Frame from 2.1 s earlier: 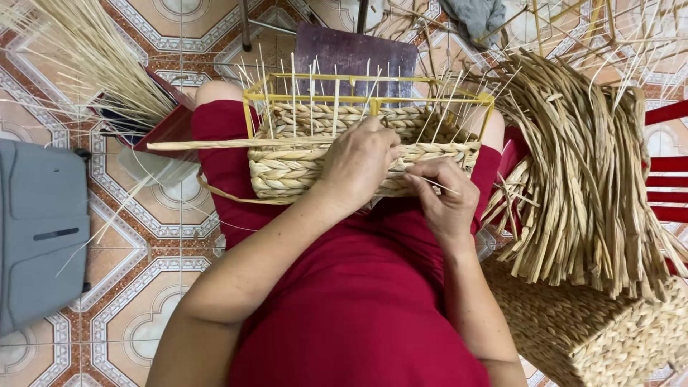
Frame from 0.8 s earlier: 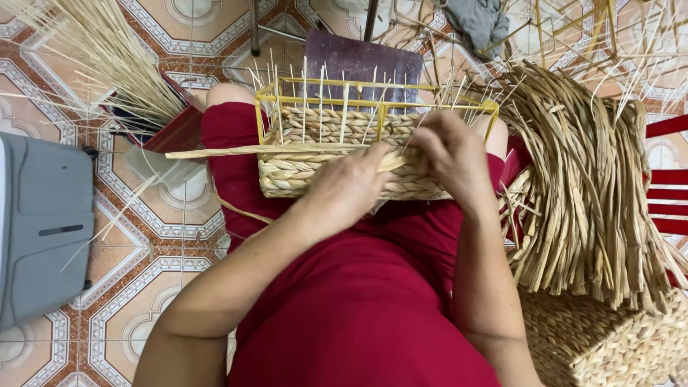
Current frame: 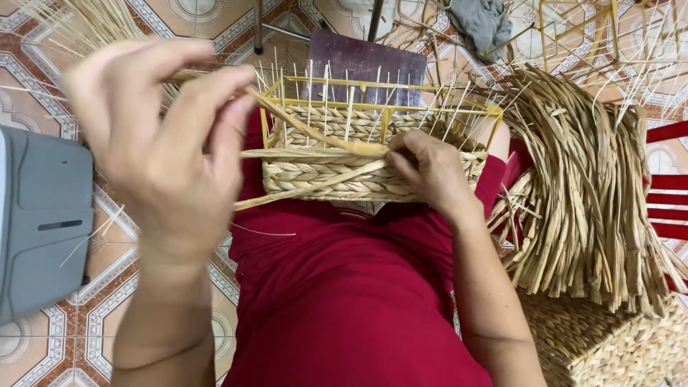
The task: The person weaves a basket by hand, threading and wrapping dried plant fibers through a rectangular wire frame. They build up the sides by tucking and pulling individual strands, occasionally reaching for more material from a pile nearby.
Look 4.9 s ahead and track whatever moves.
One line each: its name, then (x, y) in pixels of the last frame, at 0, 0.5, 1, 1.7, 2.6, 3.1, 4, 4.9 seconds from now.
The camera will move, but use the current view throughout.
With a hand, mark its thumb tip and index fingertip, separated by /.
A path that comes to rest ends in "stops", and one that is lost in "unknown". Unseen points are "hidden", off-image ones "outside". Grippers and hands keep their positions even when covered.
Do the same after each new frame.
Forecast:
long dried fiber strand: (258, 99) (259, 53) (278, 70) (418, 88) (522, 143) (538, 155) (477, 145) hidden
tan dried fiber strand: (274, 197) (273, 227) (251, 231) (256, 217) (258, 226) (336, 175) (274, 187) (228, 182)
left hand: (259, 92)/(247, 79) (379, 176)/(373, 168) (369, 135)/(376, 132) (349, 138)/(349, 132) (339, 160)/(338, 155) (331, 160)/(331, 151) (280, 187)/(281, 178) (230, 190)/(237, 215)
right hand: (389, 155)/(393, 149) (398, 146)/(410, 135) (392, 145)/(392, 146) (410, 111)/(414, 105) (488, 135)/(469, 142) (472, 143)/(466, 147) (528, 146)/(517, 130) (511, 138)/(506, 131)

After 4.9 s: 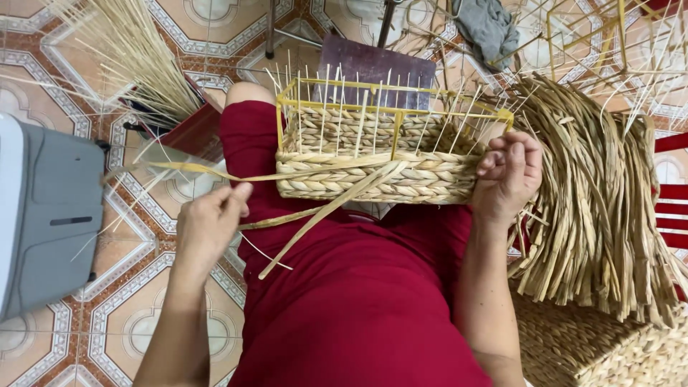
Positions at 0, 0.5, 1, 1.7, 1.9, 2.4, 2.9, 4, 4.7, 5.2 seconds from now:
tan dried fiber strand: (237, 180) (237, 173) (237, 174) (210, 158) (201, 150) (193, 177) (192, 121) (205, 168) (294, 152) (266, 79)
left hand: (240, 187)/(245, 212) (347, 175)/(341, 170) (367, 153)/(368, 161) (274, 150)/(273, 130) (155, 133)/(164, 124) (328, 204)/(317, 197) (153, 129)/(218, 159) (159, 136)/(153, 142) (298, 164)/(291, 134) (338, 133)/(333, 134)
right hand: (521, 145)/(516, 138) (407, 160)/(405, 136) (387, 155)/(391, 148) (378, 156)/(374, 147) (386, 145)/(386, 141) (381, 164)/(372, 143) (361, 160)/(366, 152) (367, 142)/(369, 139) (342, 156)/(346, 146) (358, 147)/(358, 141)

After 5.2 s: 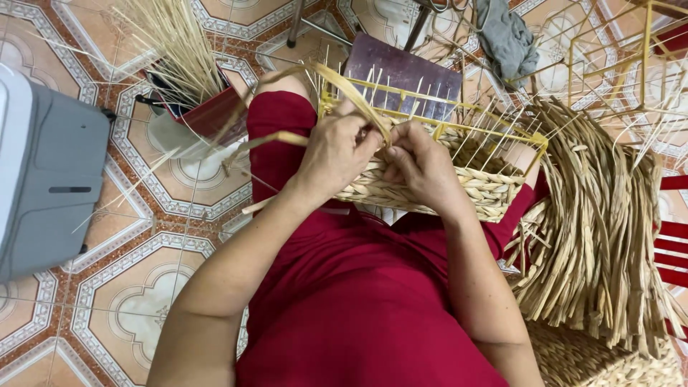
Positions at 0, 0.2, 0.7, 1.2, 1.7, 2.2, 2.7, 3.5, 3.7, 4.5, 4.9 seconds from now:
tan dried fiber strand: (312, 67) (332, 83) (316, 145) (283, 138) (305, 129) (339, 163) (280, 151) (282, 180) (230, 140) (248, 119) (272, 154)
left hand: (375, 131)/(370, 131) (366, 123)/(376, 130) (322, 148)/(312, 139) (343, 164)/(339, 152) (307, 125)/(333, 131) (364, 145)/(378, 132) (290, 150)/(283, 140) (269, 193)/(276, 182) (229, 136)/(226, 131) (329, 136)/(337, 145) (269, 154)/(269, 149)
right hand: (391, 147)/(392, 141) (385, 143)/(388, 141) (378, 143)/(384, 136) (377, 154)/(375, 137) (364, 152)/(371, 144) (367, 144)/(368, 138) (358, 148)/(360, 142) (354, 167)/(344, 138) (343, 158)/(341, 146) (348, 139)/(348, 133) (335, 141)/(337, 138)

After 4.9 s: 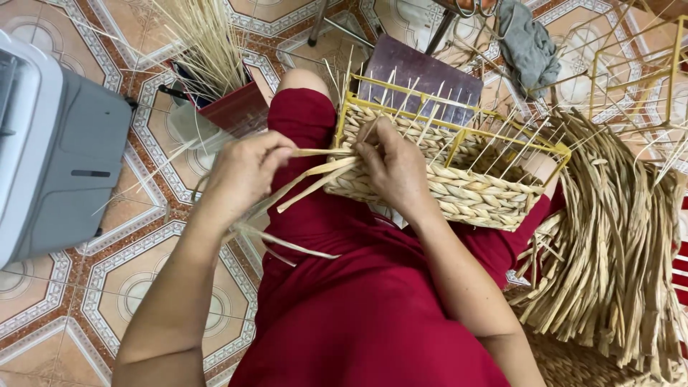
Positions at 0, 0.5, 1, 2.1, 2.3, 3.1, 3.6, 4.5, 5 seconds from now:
tan dried fiber strand: (296, 153) (305, 172) (297, 130) (306, 95) (319, 79) (308, 96) (275, 99) (264, 120) (269, 105)
left hand: (294, 153)/(293, 148) (322, 183)/(305, 178) (327, 156)/(312, 135) (343, 130)/(357, 122) (342, 128)/(350, 123) (299, 104)/(307, 105) (262, 104)/(262, 105) (336, 185)/(309, 156) (317, 140)/(321, 137)
right hand: (359, 145)/(362, 142) (354, 166)/(351, 140) (357, 136)/(366, 124) (350, 137)/(354, 131) (350, 144)/(350, 134) (513, 155)/(508, 145) (508, 161)/(503, 150) (308, 129)/(322, 114) (314, 122)/(327, 121)

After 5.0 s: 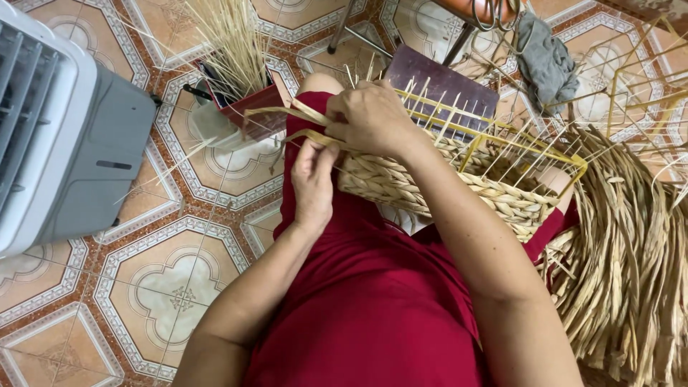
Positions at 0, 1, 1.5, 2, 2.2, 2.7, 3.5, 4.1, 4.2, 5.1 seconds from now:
tan dried fiber strand: (290, 112) (305, 133) (306, 134) (287, 132) (309, 158) (285, 171) (370, 185) (486, 190) (508, 196) (505, 205)
left hand: (335, 146)/(339, 143) (352, 138)/(363, 127) (341, 153)/(342, 133) (361, 152)/(354, 140) (358, 157)/(362, 138) (369, 151)/(377, 139) (373, 147)/(372, 136) (374, 149)/(374, 144) (371, 145)/(373, 140) (380, 130)/(384, 134)
right hand: (332, 130)/(345, 129) (382, 125)/(383, 108) (380, 139)/(382, 117) (399, 142)/(397, 141) (392, 166)/(383, 144) (437, 259)/(424, 269) (416, 149)/(414, 148) (390, 140)/(385, 126) (394, 134)/(390, 135) (407, 177)/(399, 162)

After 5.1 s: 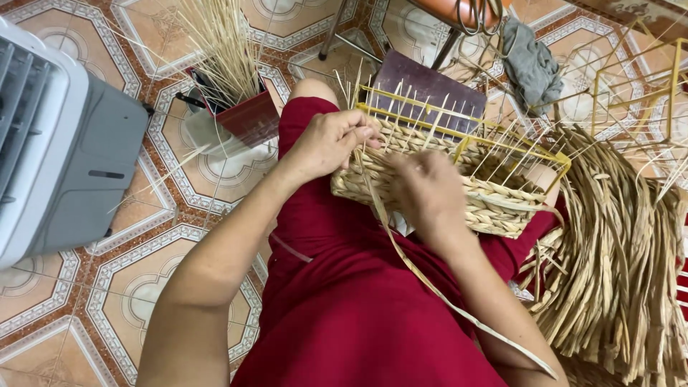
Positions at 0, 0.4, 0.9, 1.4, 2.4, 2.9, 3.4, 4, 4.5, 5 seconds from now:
rectangular woven basket with yellow wire frame: (446, 163) (447, 163) (447, 159) (446, 161) (413, 160) (410, 164) (440, 164) (440, 164) (442, 157) (445, 153)
tan dried fiber strand: (495, 199) (511, 169) (483, 88) (521, 213) (506, 238) (506, 238) (506, 238) (506, 238) hidden hidden
pale straight dried fiber strand: hidden hidden hidden hidden (621, 298) (647, 282) outside (502, 226) (484, 183) (478, 186)
left hand: (370, 129)/(374, 134) (380, 159)/(381, 153) (377, 134)/(381, 134) (394, 143)/(396, 148) (328, 136)/(326, 135) (322, 141)/(323, 140) (394, 182)/(398, 173) (409, 216)/(410, 207) (378, 147)/(378, 130) (371, 154)/(366, 146)
right hand: (398, 174)/(389, 160) (424, 159)/(415, 150) (423, 147)/(416, 150) (431, 175)/(445, 176) (617, 300)/(615, 294) (635, 277)/(633, 276) outside (425, 232)/(445, 210) (414, 162)/(420, 153) (392, 153)/(400, 148)

